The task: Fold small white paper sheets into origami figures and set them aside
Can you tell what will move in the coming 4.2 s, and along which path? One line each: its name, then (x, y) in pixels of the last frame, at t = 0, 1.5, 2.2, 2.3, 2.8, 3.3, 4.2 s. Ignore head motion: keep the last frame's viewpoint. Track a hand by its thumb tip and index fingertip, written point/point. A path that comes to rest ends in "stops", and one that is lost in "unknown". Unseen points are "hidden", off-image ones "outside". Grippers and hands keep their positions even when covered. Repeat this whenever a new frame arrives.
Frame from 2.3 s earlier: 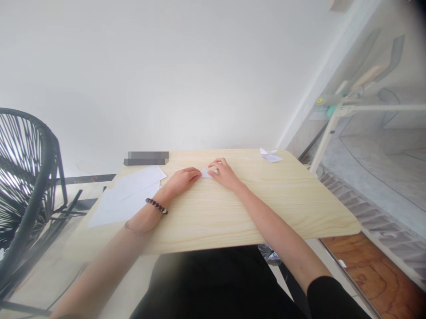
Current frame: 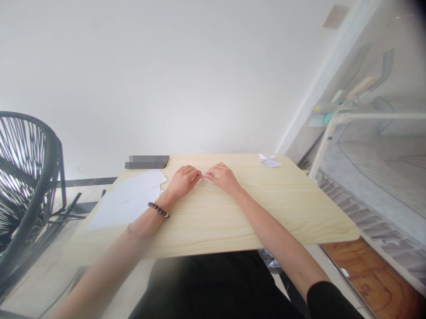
left hand: (202, 177)/(202, 177) (199, 177)/(201, 176) (196, 174)/(197, 173) (198, 175)/(198, 176) (195, 175)/(198, 175) (198, 176)/(199, 177) (196, 180)/(198, 169)

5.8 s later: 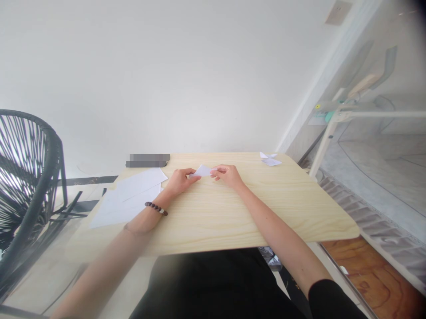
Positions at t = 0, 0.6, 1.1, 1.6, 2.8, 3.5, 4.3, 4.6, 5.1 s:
left hand: (199, 177)/(198, 176) (201, 179)/(198, 181) (201, 179)/(195, 187) (199, 176)/(196, 186) (199, 178)/(198, 180) (196, 172)/(197, 172) (199, 175)/(202, 173) (196, 171)/(196, 169) (197, 172)/(198, 171)
right hand: (213, 173)/(210, 172) (208, 178)/(208, 177) (208, 177)/(207, 177) (211, 173)/(208, 174) (207, 178)/(208, 176) (210, 174)/(208, 175) (212, 169)/(210, 172) (210, 171)/(206, 169) (207, 174)/(202, 169)

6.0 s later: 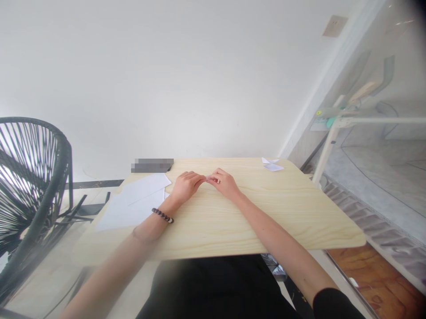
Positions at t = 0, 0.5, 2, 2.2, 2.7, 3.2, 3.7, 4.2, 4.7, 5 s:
small folded white paper: (206, 179) (206, 179) (207, 177) (207, 177) (205, 177) (202, 178) (200, 186) (198, 192) stops

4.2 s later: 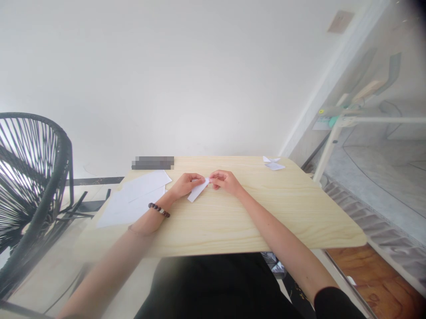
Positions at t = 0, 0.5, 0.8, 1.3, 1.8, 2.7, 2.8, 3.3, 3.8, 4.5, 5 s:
right hand: (212, 181)/(210, 179) (211, 182)/(209, 180) (211, 182)/(209, 180) (211, 180)/(209, 180) (212, 181)/(208, 182) (213, 183)/(208, 183) (213, 182)/(209, 183) (210, 181)/(208, 181) (210, 184)/(210, 188) stops

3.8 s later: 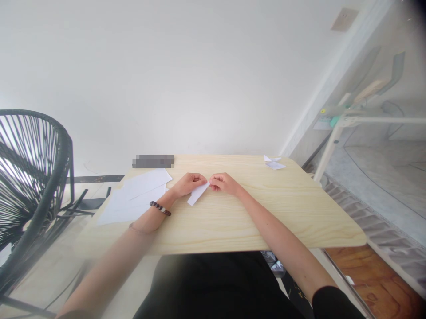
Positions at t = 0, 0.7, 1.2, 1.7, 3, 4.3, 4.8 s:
small folded white paper: (198, 192) (198, 192) (199, 193) (199, 193) (198, 194) (205, 172) (208, 169)
left hand: (207, 182)/(206, 186) (207, 182)/(207, 186) (207, 183)/(206, 187) (207, 182)/(207, 187) (207, 182)/(207, 188) (206, 180)/(205, 178) (204, 176)/(205, 175)
right hand: (211, 182)/(211, 187) (213, 182)/(211, 187) (212, 183)/(211, 187) (213, 183)/(210, 188) (212, 183)/(211, 188) (216, 172)/(216, 180) (219, 170)/(218, 178)

